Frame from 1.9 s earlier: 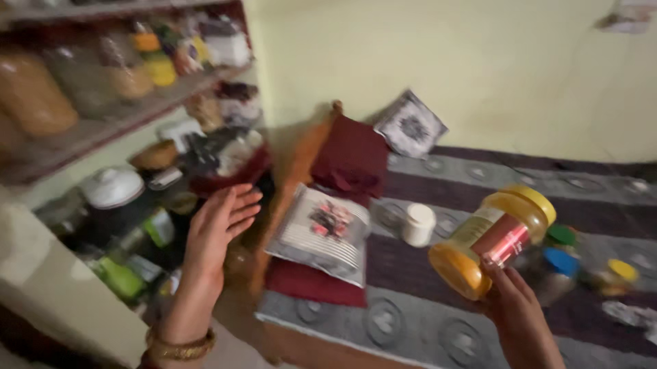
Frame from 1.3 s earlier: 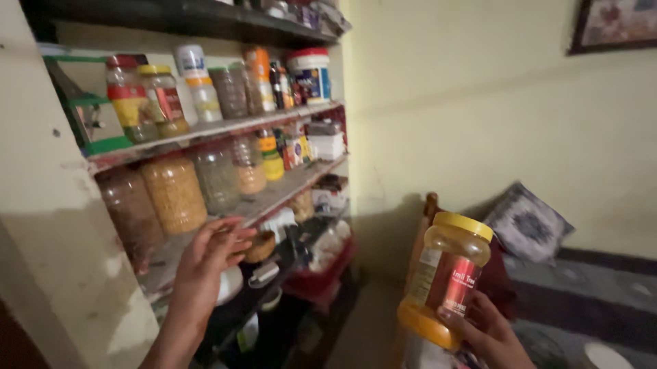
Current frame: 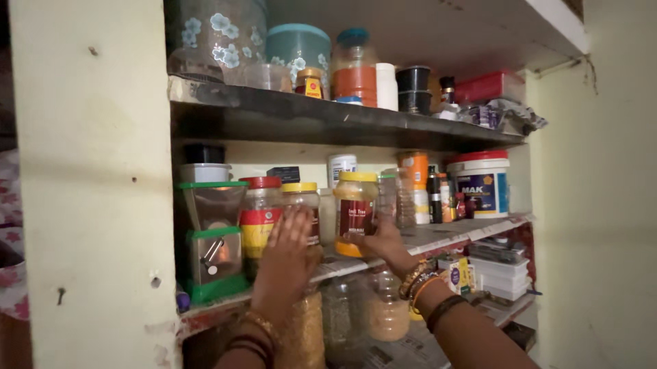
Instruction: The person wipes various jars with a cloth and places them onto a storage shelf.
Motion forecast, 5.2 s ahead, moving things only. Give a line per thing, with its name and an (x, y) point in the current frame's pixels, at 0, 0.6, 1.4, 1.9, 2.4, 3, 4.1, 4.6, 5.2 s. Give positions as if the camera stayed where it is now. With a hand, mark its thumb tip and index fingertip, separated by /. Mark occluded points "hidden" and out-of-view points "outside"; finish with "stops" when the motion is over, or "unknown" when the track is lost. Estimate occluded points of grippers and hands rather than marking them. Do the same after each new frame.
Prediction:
left hand: (325, 248)/(309, 211) (334, 252)/(318, 206) (337, 253)/(318, 212) (335, 253)/(316, 212) (342, 254)/(318, 213) (378, 280)/(340, 233) unknown
right hand: (347, 236)/(364, 219) (332, 232)/(342, 225) (338, 233)/(348, 216) (340, 235)/(356, 215) (357, 225)/(372, 214) outside unknown

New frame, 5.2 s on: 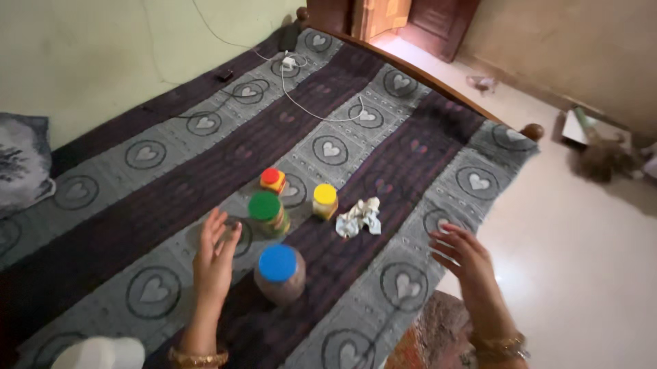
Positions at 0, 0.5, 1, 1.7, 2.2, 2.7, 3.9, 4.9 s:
small yellow jar with red lid: (272, 181) (264, 193) (264, 201) (277, 181) (281, 237) (352, 322) hidden hidden
crumpled white cloth: (359, 218) (348, 237) (347, 231) (356, 235) (337, 183) (329, 328) hidden hidden
left hand: (236, 228)/(218, 209) (276, 192)/(257, 184) (279, 194)/(257, 183) (293, 170)/(271, 160) (303, 248)/(274, 227) outside unknown
right hand: (454, 235)/(442, 228) (351, 227)/(364, 212) (339, 240)/(365, 210) (360, 237)/(369, 218) (340, 202)/(340, 169) (347, 308)/(312, 280) unknown

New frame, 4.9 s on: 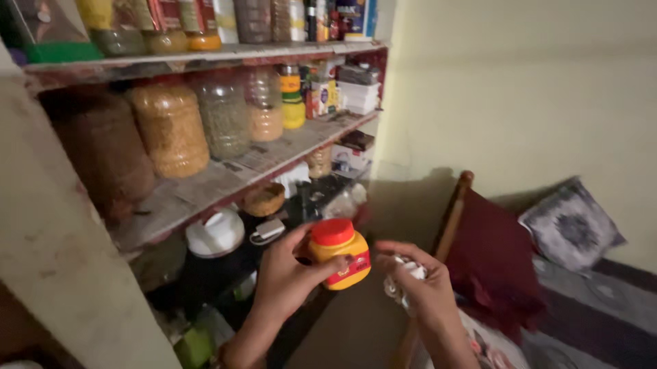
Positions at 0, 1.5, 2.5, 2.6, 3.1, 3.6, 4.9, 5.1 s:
yellow-lidded pickle jar with dark red label: (201, 21) (201, 21) (201, 21) (201, 21) (201, 21) outside outside hidden
small yellow jar with red lid: (340, 253) outside outside outside outside outside stops
crumpled white cloth: (404, 278) outside hidden hidden outside outside outside outside
left hand: (345, 259)/(334, 228) outside outside outside outside outside outside outside
right hand: (390, 264)/(382, 250) outside outside outside outside outside outside outside

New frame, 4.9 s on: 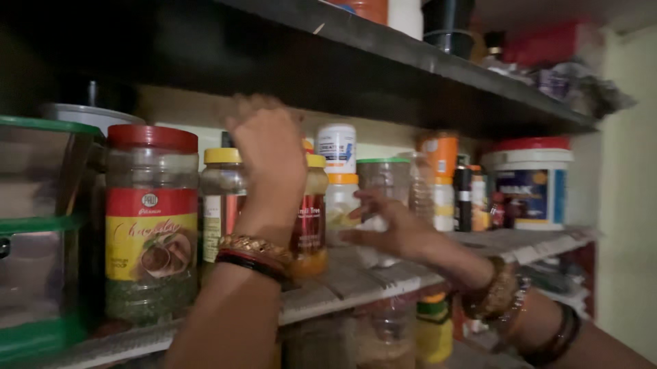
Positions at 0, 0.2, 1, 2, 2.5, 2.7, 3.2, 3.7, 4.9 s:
crumpled white cloth: (374, 236) (432, 251) hidden hidden hidden hidden hidden hidden hidden
left hand: (285, 126)/(265, 109) (344, 117)/(313, 89) outside unknown
right hand: (346, 239)/(355, 198) (413, 239)/(416, 204) unknown

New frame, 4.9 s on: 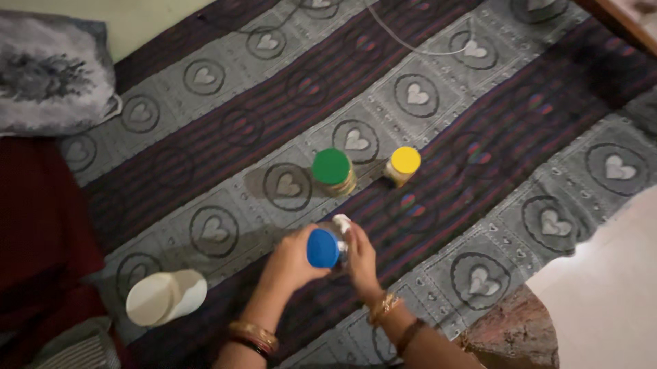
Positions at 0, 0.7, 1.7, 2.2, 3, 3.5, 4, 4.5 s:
crumpled white cloth: (343, 230) (332, 240) (298, 238) (315, 228) (284, 258) (383, 283) stops
clear jar with blue lid: (327, 248) (307, 266) (325, 279) (318, 264) (337, 266) (334, 278) (306, 280) (252, 271)
left hand: (328, 271)/(316, 226) (278, 291)/(288, 246) (276, 276)/(298, 241) (305, 281)/(287, 236) (297, 297)/(321, 285) (302, 298)/(330, 274) (302, 322)/(276, 260) (245, 300)/(217, 263)
right hand: (351, 233)/(346, 224) (335, 233)/(335, 235) (297, 266)/(293, 245) (322, 240)/(313, 228) (296, 250)/(288, 255) (374, 261)/(371, 255) (320, 323)/(323, 256) (339, 301)/(344, 264)

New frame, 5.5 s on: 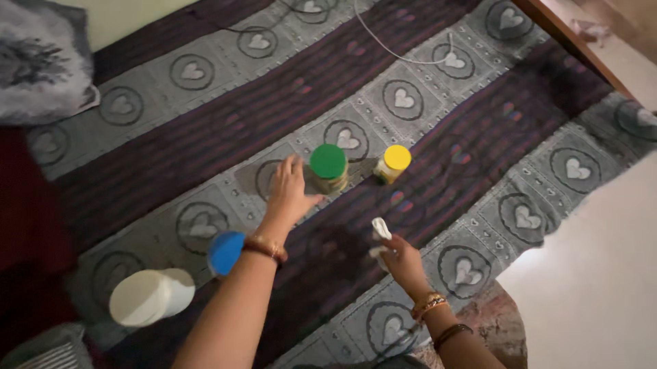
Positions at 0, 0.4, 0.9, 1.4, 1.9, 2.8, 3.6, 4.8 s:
crumpled white cloth: (381, 240) (378, 229) (350, 206) (205, 368) (258, 316) outside hidden hidden
green-lidded jar with green label: (328, 168) (332, 171) (341, 214) (276, 237) (190, 310) outside outside hidden
left hand: (322, 195)/(300, 155) (343, 182)/(320, 148) (356, 228)/(334, 192) (237, 272)/(153, 209) outside outside unknown
right hand: (383, 251)/(381, 237) (379, 228)/(383, 229) (352, 226)/(350, 196) (249, 362)/(207, 341) (254, 278)/(219, 277) outside unknown

